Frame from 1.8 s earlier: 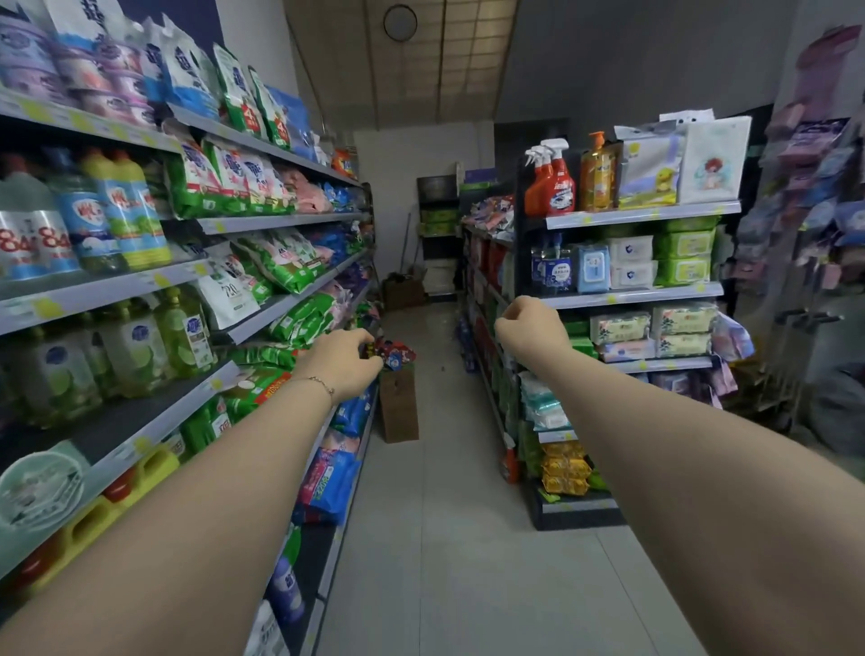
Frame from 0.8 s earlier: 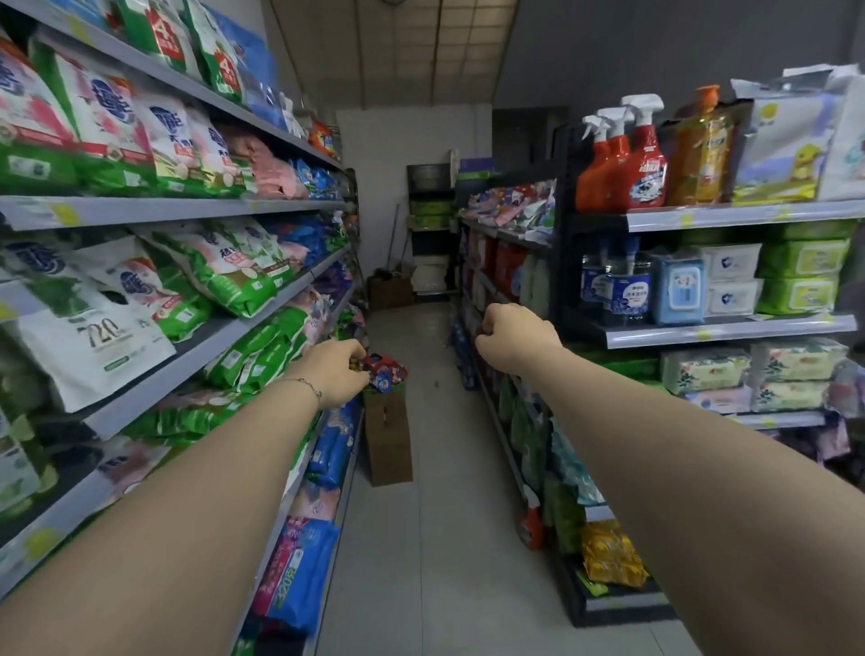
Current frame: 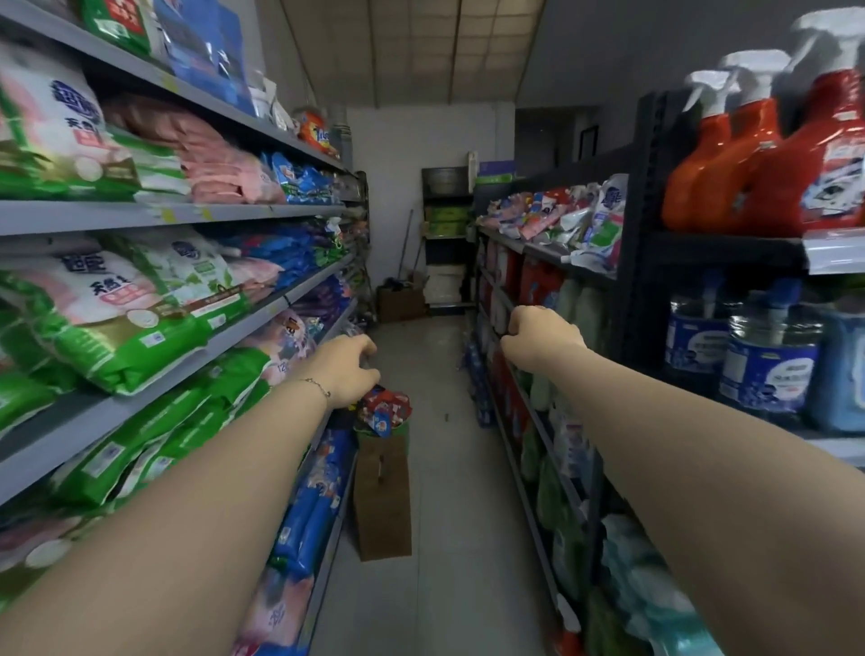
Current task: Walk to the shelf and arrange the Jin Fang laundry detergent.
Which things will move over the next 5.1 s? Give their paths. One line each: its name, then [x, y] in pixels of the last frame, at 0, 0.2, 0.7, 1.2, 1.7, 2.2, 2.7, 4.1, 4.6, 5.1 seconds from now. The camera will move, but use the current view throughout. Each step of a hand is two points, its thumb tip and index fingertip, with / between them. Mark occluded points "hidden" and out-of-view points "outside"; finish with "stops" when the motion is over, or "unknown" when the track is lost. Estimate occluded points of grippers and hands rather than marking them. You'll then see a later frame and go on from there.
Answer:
left hand: [378, 369]/[374, 347] [382, 355]/[377, 336] [401, 302]/[399, 293] [423, 288]/[423, 281] [453, 267]/[453, 262] [470, 260]/[470, 256] [449, 250]/[449, 246] [443, 245]/[442, 243] [440, 235]/[440, 233] [444, 236]/[444, 233]
right hand: [507, 337]/[512, 335] [488, 329]/[494, 327] [478, 287]/[483, 286] [491, 280]/[497, 279] [501, 262]/[504, 261] [498, 255]/[502, 254] [475, 246]/[478, 245] [468, 240]/[470, 239] [461, 227]/[463, 227] [462, 228]/[464, 227]

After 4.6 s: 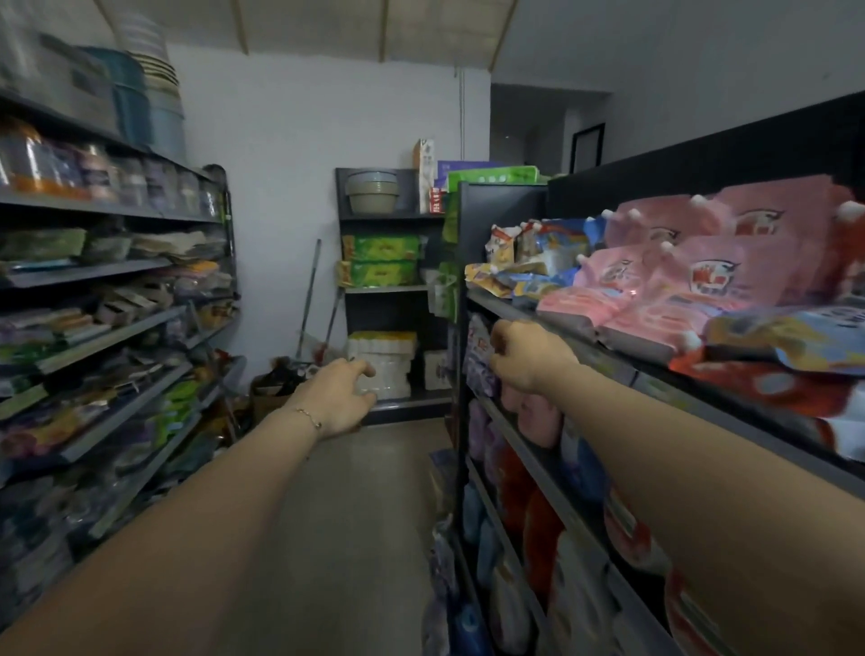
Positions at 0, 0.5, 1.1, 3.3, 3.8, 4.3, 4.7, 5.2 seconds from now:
yellow and white Comfort pouch: hidden hidden hidden [489, 269] [490, 269] [478, 258] stops
left hand: [376, 391]/[375, 371] [389, 350]/[389, 337] [399, 307]/[399, 299] [485, 262]/[493, 263] [484, 265]/[493, 261] [474, 264]/[480, 258] [478, 267]/[472, 250] [488, 273]/[479, 259]
right hand: [491, 352]/[498, 345] [463, 319]/[467, 317] [445, 279]/[449, 277] [513, 266]/[523, 265] [518, 266]/[527, 264] [501, 229]/[500, 227] [482, 221]/[482, 221] [481, 219]/[483, 218]

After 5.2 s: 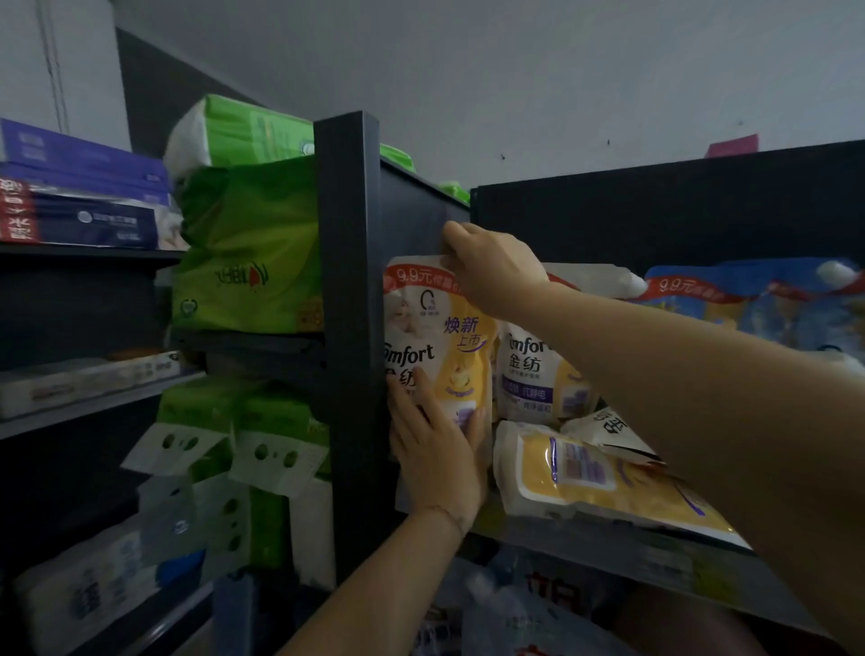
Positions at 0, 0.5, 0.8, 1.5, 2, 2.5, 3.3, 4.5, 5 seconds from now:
yellow and white Comfort pouch: [615, 433] [615, 433] [615, 433] [712, 424] [715, 406] [704, 390] [594, 281] [603, 354] [603, 354]
yellow and white Comfort pouch: [608, 484] [608, 484] [608, 484] [608, 484] [608, 484] [608, 484] [608, 484] [615, 453] [607, 469]
blue Comfort pouch: hidden hidden hidden [833, 484] [833, 484] [833, 484] [833, 484] [833, 484] [777, 403]
left hand: [486, 420]/[424, 376] [472, 400]/[447, 341] [465, 409]/[455, 350] [668, 476]/[649, 450] [616, 361]/[595, 395] [653, 316]/[635, 347] [552, 389]/[535, 384] [644, 430]/[577, 434] [556, 304]/[552, 360]
right hand: [442, 254]/[450, 250] [443, 282]/[433, 267] [445, 301]/[452, 272] [645, 391]/[661, 391] [768, 362]/[743, 361] [663, 330]/[670, 332] [676, 223]/[670, 237] [749, 487]/[692, 430] [746, 317]/[770, 343]

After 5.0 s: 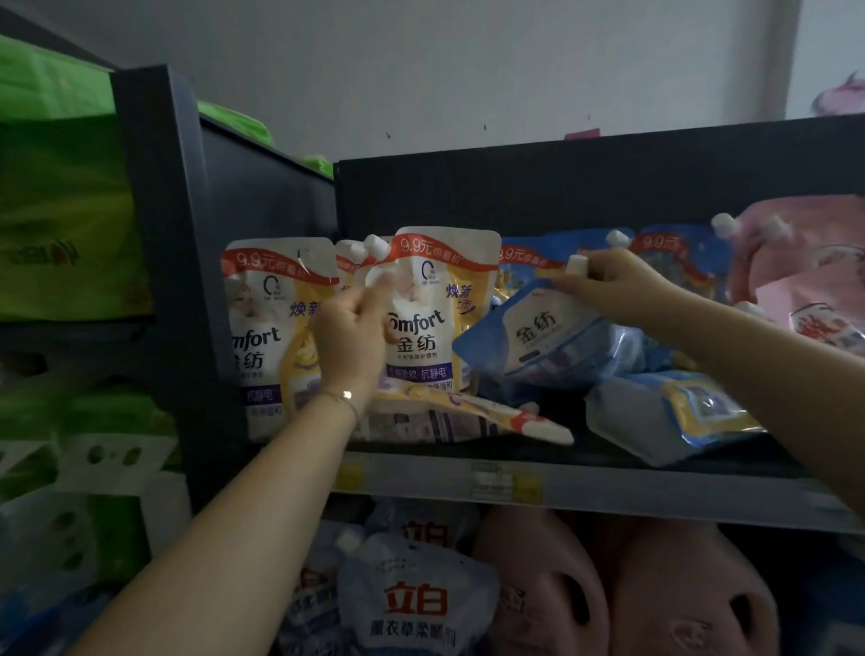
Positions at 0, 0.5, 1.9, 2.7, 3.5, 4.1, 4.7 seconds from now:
yellow and white Comfort pouch: [439, 413] [428, 413] [418, 341] [416, 336] [403, 337] stops
blue Comfort pouch: [547, 338] [546, 344] [527, 337] [520, 332] stops
blue Comfort pouch: [683, 411] [683, 411] [683, 411] [683, 411] [715, 393] [644, 316] [624, 319]
left hand: [388, 270]/[391, 322] [500, 420]/[504, 403] [371, 277]/[375, 286] [412, 325]/[369, 293] [717, 423]/[686, 377] [669, 425]/[653, 371] [660, 412]/[633, 402]
right hand: [546, 275]/[564, 296] [542, 279]/[567, 296] [543, 285]/[546, 302] [533, 330]/[540, 331] [753, 358]/[780, 343] [667, 207]/[663, 209] [637, 347]/[645, 349]

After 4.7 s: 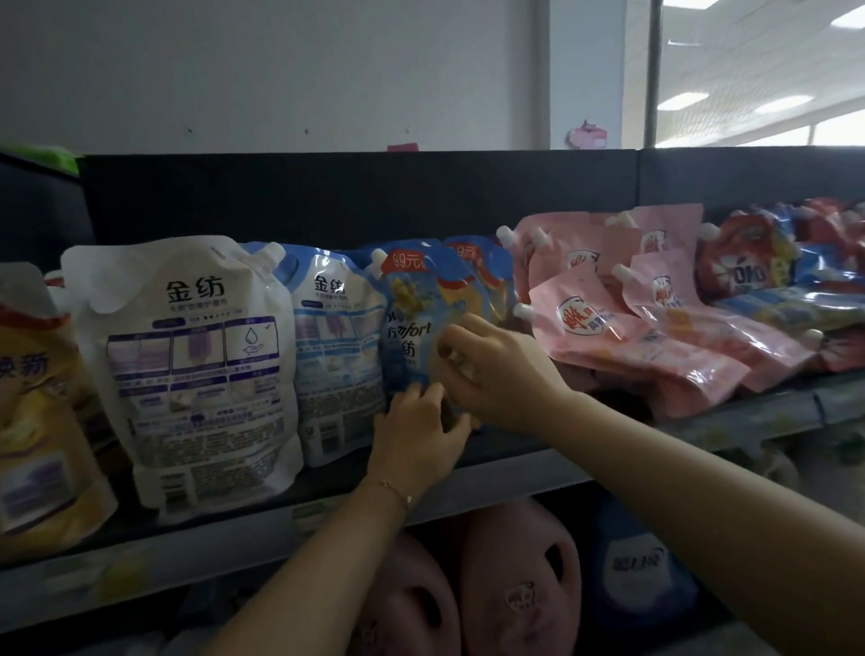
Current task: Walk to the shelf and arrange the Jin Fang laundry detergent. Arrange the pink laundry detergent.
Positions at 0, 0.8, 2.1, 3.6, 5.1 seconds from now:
blue Comfort pouch: [426, 331] [446, 337] [574, 336] [574, 336] hidden
pink detergent pouch: [629, 338] [629, 338] [614, 324] [503, 317] [461, 336]
left hand: [473, 410]/[452, 404] [462, 411]/[448, 427] [549, 319]/[541, 318] [651, 334]/[636, 337] [690, 327]/[683, 352]
right hand: [441, 356]/[450, 356] [498, 390]/[512, 402] [663, 349]/[634, 329] [608, 387]/[588, 344] [756, 378]/[734, 352]

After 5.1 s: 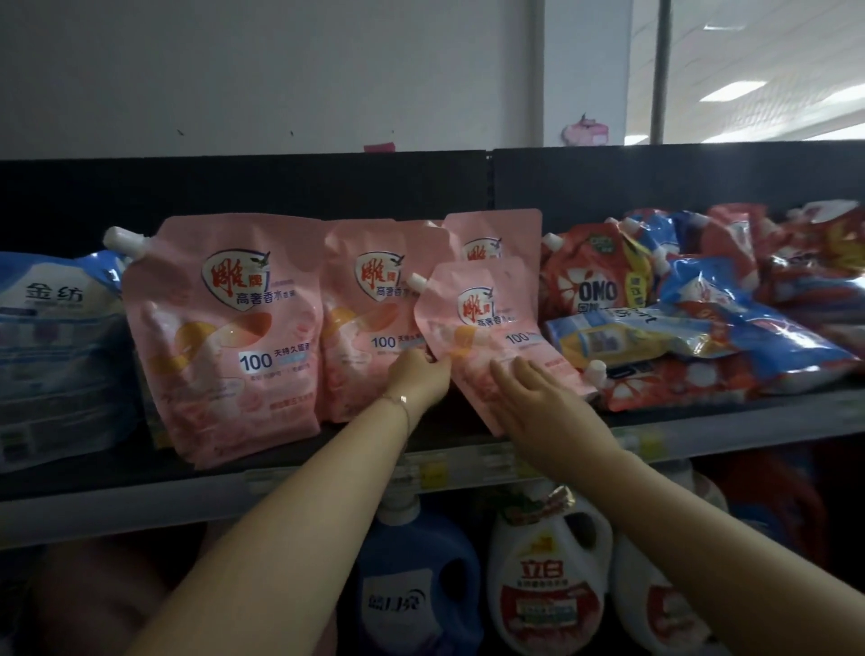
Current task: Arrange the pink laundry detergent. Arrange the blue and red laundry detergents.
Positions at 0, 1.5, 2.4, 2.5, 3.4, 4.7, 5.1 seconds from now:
pink detergent pouch: [497, 341] [498, 298] stops
blue Comfort pouch: [635, 335] [641, 339] [571, 295] [556, 296] [543, 280] [562, 293] [569, 312]
red OMO detergent pouch: [673, 383] [673, 383] [680, 372] [671, 371] [679, 349] [668, 292] [675, 308]
left hand: [457, 349]/[450, 376] [661, 358]/[648, 330] [564, 242]/[572, 258] [543, 242]/[553, 259] [532, 209]/[540, 227] [565, 214]/[573, 233] [592, 276]/[592, 267]
right hand: [493, 412]/[496, 380] [665, 342]/[675, 349] [590, 394]/[578, 369] [580, 403]/[568, 381] [638, 340]/[647, 349] [685, 227]/[672, 245] [690, 274]/[670, 292]

